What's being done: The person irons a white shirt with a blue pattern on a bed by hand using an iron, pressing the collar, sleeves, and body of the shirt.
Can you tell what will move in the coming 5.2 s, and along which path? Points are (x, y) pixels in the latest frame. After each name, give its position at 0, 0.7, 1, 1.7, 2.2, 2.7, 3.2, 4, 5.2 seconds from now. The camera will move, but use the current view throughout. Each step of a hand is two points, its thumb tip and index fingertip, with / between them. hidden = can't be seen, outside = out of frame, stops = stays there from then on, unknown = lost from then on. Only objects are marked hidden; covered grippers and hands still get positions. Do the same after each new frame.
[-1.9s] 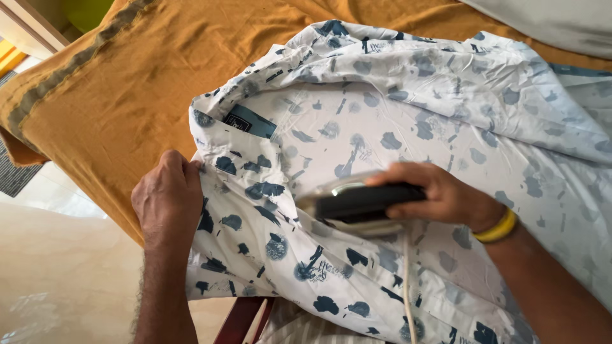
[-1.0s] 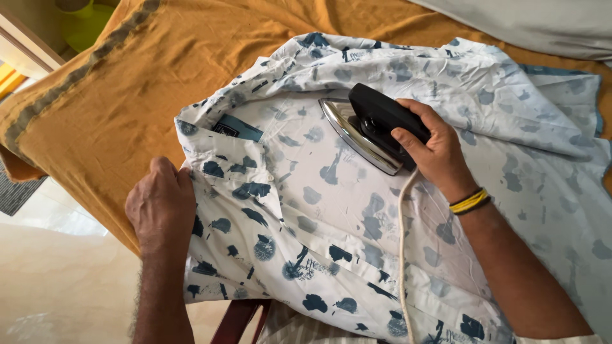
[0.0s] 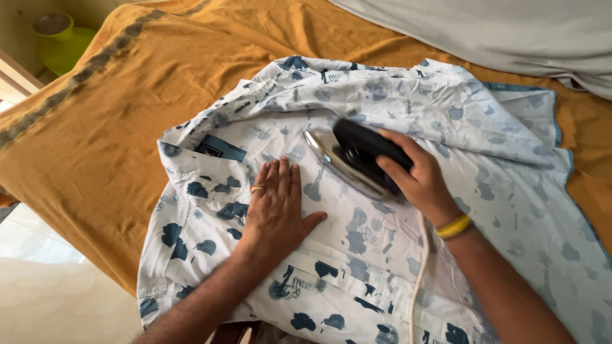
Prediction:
black and chrome clothes iron: (361, 161) (283, 132) (283, 164) (331, 163) (395, 197) (405, 228) (360, 228) (368, 222) (332, 225)
white shirt with blue pattern: (368, 210) (368, 210) (363, 208) (369, 203) (369, 198) stops
left hand: (325, 214)/(293, 165) (302, 203)/(273, 193) (220, 171)/(222, 159) (264, 151)/(263, 138) (291, 153)/(270, 122) (301, 152)/(304, 119) (307, 152)/(310, 124) (309, 154)/(312, 123) (311, 152)/(316, 127)
right hand: (382, 163)/(385, 136) (295, 129)/(297, 102) (301, 164)/(294, 136) (346, 168)/(345, 136) (422, 205)/(419, 174) (440, 237)/(431, 205) (385, 240)/(376, 205) (390, 233)/(376, 201) (329, 214)/(347, 214)

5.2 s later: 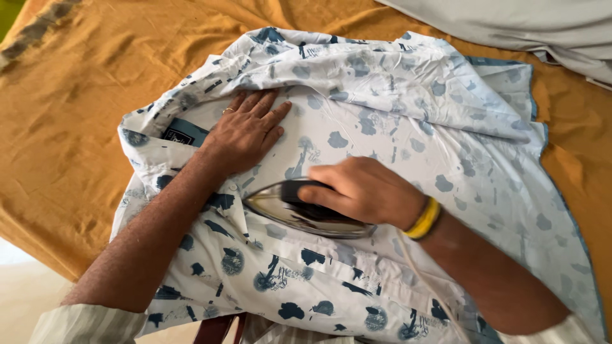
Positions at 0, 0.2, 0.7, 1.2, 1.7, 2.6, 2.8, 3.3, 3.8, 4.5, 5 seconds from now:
black and chrome clothes iron: (308, 206) (304, 208) (518, 273) (397, 182) (376, 165) (450, 157) (482, 169) (510, 171) (553, 188) (579, 212) (582, 239)
left hand: (283, 128)/(287, 101) (280, 129)/(284, 102) (284, 128)/(289, 101) (286, 132)/(289, 103) (281, 133)/(283, 100) (325, 135)/(327, 101) (333, 125)/(330, 88) (438, 160)/(444, 126) (446, 159)/(447, 119) (448, 176)/(457, 144) (450, 180)/(462, 147)
right hand: (305, 195)/(323, 194) (298, 189)/(321, 195) (534, 251)/(545, 269) (404, 155)/(418, 175) (373, 132)/(388, 155) (459, 113)/(459, 142) (495, 128)/(491, 158) (532, 134)/(523, 164) (578, 149)/(564, 181) (607, 173)/(591, 205) (611, 203)/(596, 231)

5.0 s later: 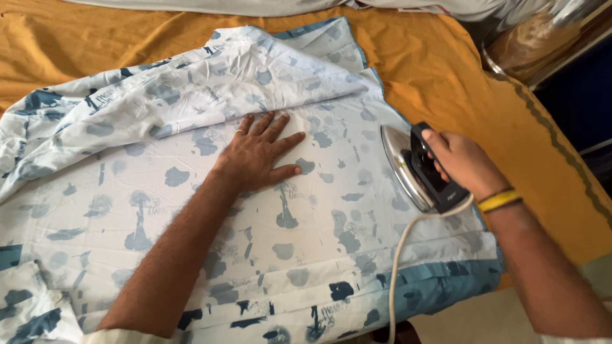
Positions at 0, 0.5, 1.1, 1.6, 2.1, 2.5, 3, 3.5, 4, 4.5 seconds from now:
black and chrome clothes iron: (426, 170) (423, 140) (418, 158) (401, 227) (193, 285) (366, 235) (416, 225) (264, 190) (403, 138) (331, 188)
left hand: (302, 171)/(303, 134) (365, 187)/(369, 154) (366, 191)/(367, 151) (247, 205)/(252, 161) (187, 193)/(188, 157) (191, 199)/(188, 154) stops
right hand: (428, 132)/(433, 158) (424, 104)/(428, 129) (421, 124)/(427, 148) (408, 223)/(416, 217) (165, 293)/(210, 268) (379, 231)/(378, 226) (422, 215)/(430, 212) (245, 171)/(272, 176) (395, 101)/(405, 124) (320, 161)/(339, 173)

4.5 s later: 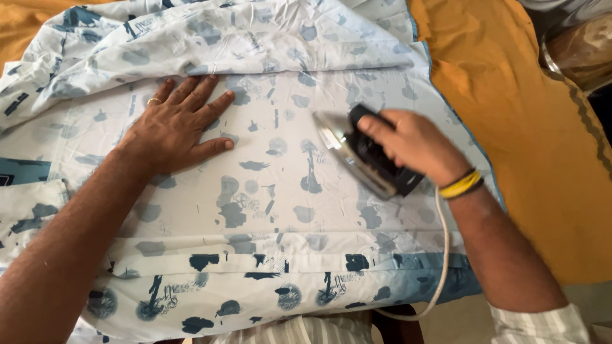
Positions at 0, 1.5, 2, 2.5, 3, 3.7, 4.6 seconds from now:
black and chrome clothes iron: (371, 153) (457, 141) (469, 183) (418, 207) (150, 219) (163, 233) outside
white shirt with blue pattern: (234, 164) (234, 164) (234, 164) (234, 164) (234, 164) (209, 173) (187, 185)
left hand: (231, 143)/(229, 93) (372, 189)/(380, 142) (363, 195)/(373, 147) (231, 205)/(237, 146) (44, 162)/(39, 126) outside outside
right hand: (368, 123)/(380, 140) (463, 107)/(468, 132) (471, 164)/(475, 178) (428, 199)/(433, 199) (101, 214)/(152, 194) (190, 230)/(151, 199) outside

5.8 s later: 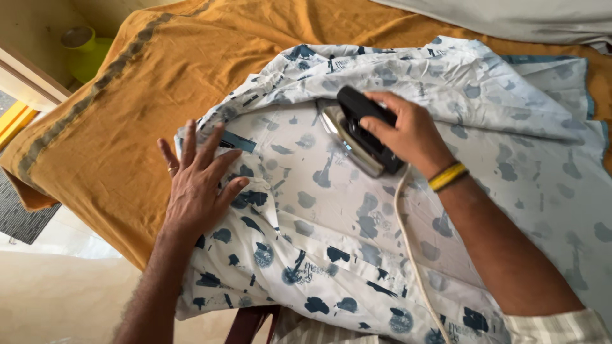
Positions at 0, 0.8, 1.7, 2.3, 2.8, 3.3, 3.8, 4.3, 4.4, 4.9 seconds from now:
black and chrome clothes iron: (361, 132) (486, 201) (379, 230) (343, 219) (557, 300) (443, 256) (605, 300) (576, 211) outside (600, 232)
left hand: (250, 179)/(240, 152) (338, 139)/(334, 109) (331, 135)/(333, 110) (330, 137)/(329, 114) (358, 166)/(350, 129) (384, 212)/(391, 180) (393, 217)/(395, 180) (392, 216)/(395, 178) (391, 215)/(394, 178) (434, 251)/(452, 217)
right hand: (363, 123)/(365, 96) (503, 200)/(504, 169) (398, 238)/(375, 205) (361, 229)/(345, 194) (599, 322)/(579, 279) (473, 276)/(453, 238) outside (591, 207)/(601, 181) outside outside

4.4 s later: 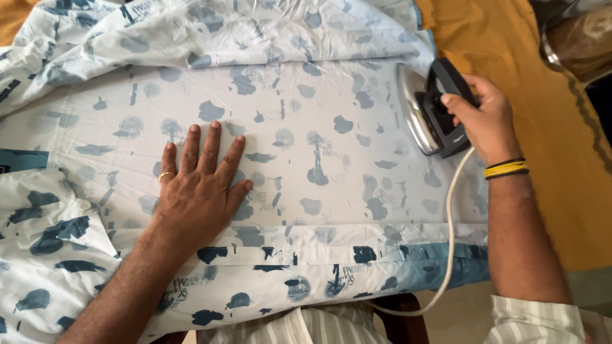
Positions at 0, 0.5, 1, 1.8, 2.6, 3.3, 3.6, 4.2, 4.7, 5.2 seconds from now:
black and chrome clothes iron: (436, 108) (419, 137) (454, 152) (500, 167) (350, 198) (322, 179) (212, 138) (106, 106) (257, 140) (303, 99)
left hand: (246, 184)/(237, 140) (298, 206)/(307, 164) (335, 196)/(338, 152) (342, 204)/(345, 149) (268, 148)/(258, 106) (264, 120)/(248, 119) (329, 148)/(294, 124) (105, 106)/(76, 45) (266, 122)/(234, 112) (320, 72)/(299, 60)
right hand: (440, 97)/(445, 77) (428, 129)/(431, 105) (468, 145)/(472, 120) (516, 163)/(516, 137) (380, 194)/(360, 181) (343, 165)/(333, 153) (327, 118)/(310, 104) (344, 125)/(345, 117) (349, 121)/(351, 115) (355, 122)/(354, 115)

